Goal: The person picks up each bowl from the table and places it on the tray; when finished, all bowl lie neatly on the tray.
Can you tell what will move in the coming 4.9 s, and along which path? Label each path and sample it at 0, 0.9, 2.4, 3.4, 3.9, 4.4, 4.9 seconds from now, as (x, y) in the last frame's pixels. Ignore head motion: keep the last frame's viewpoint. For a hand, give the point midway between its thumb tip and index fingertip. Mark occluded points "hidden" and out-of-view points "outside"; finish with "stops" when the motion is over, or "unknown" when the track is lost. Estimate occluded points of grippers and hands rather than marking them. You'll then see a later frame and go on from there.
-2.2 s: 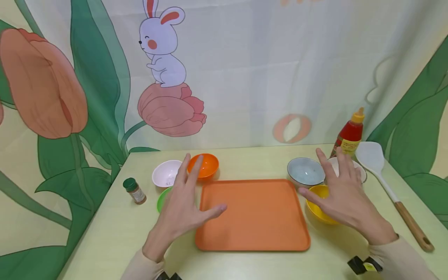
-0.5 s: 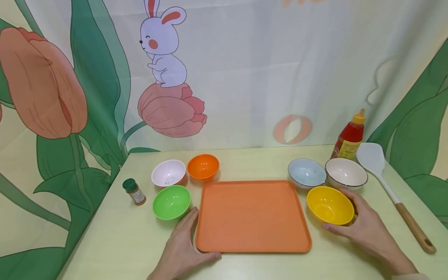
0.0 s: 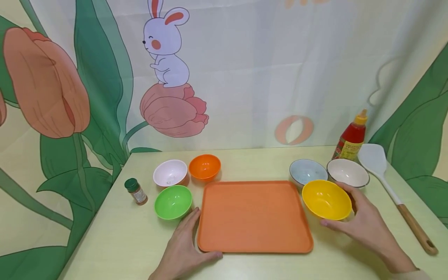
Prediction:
yellow plastic bowl: (326, 201) (267, 175) (214, 185) stops
right hand: (319, 196) (265, 172) (217, 180) (230, 165) (254, 152) (295, 147) (341, 143)

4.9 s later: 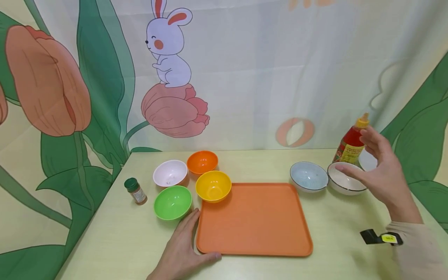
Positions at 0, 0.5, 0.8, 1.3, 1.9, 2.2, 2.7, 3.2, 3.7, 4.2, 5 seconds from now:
cream bowl with dark rim: (347, 179) (347, 179) (347, 179) (348, 179) (349, 178) (351, 175) (347, 165) (324, 159) (290, 155) (269, 160) (254, 178)
right hand: (342, 147) (357, 154) (351, 162) (345, 172) (343, 175) (344, 173) (341, 164) (319, 158) (288, 155) (268, 159) (255, 176)

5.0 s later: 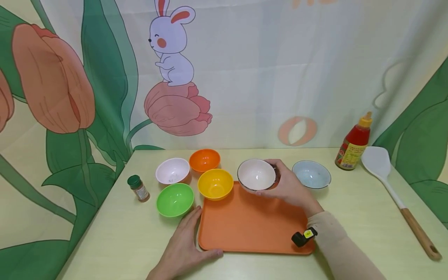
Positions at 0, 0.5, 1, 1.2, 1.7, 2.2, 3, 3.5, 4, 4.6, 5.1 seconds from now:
light blue bowl: (311, 176) (311, 176) (311, 176) (311, 176) (311, 176) (311, 176) (311, 176) (312, 176) (311, 175) (306, 172) (296, 178)
right hand: (257, 174) (254, 180) (255, 178) (257, 174) (280, 153) (317, 145) (310, 167) (308, 171) (307, 171) (302, 169) (293, 174)

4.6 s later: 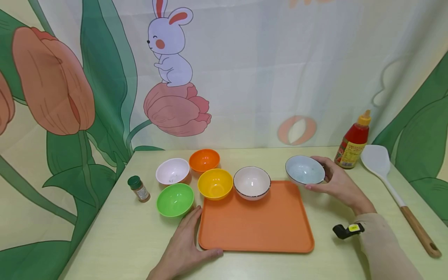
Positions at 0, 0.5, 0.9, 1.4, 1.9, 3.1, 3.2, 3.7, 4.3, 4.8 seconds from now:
light blue bowl: (305, 170) (295, 177) (292, 180) stops
right hand: (302, 168) (293, 173) (290, 176) (288, 178) (300, 161) (310, 198) (306, 202) (295, 219) stops

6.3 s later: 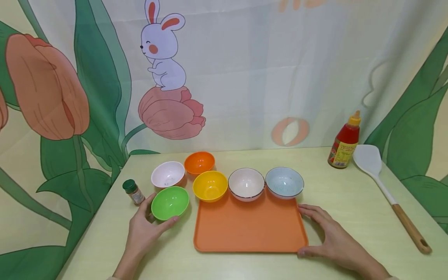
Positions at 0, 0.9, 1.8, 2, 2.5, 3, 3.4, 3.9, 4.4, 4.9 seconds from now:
green plastic bowl: (170, 204) (192, 195) (272, 215) (281, 218) (288, 223) stops
left hand: (171, 199) (191, 192) (264, 208) (274, 211) (282, 216) (274, 204) (260, 185) (210, 154) (180, 152) (174, 160)

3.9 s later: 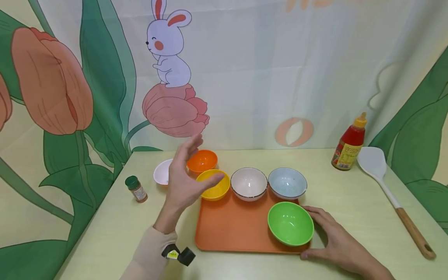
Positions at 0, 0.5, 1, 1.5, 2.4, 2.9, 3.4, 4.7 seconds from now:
pinkish-white plastic bowl: (164, 173) (164, 173) (164, 173) (170, 173) (170, 170) (178, 158) (198, 161) (246, 225)
left hand: (213, 152) (183, 150) (177, 158) (172, 165) (173, 167) (181, 157) (199, 160) (242, 218)

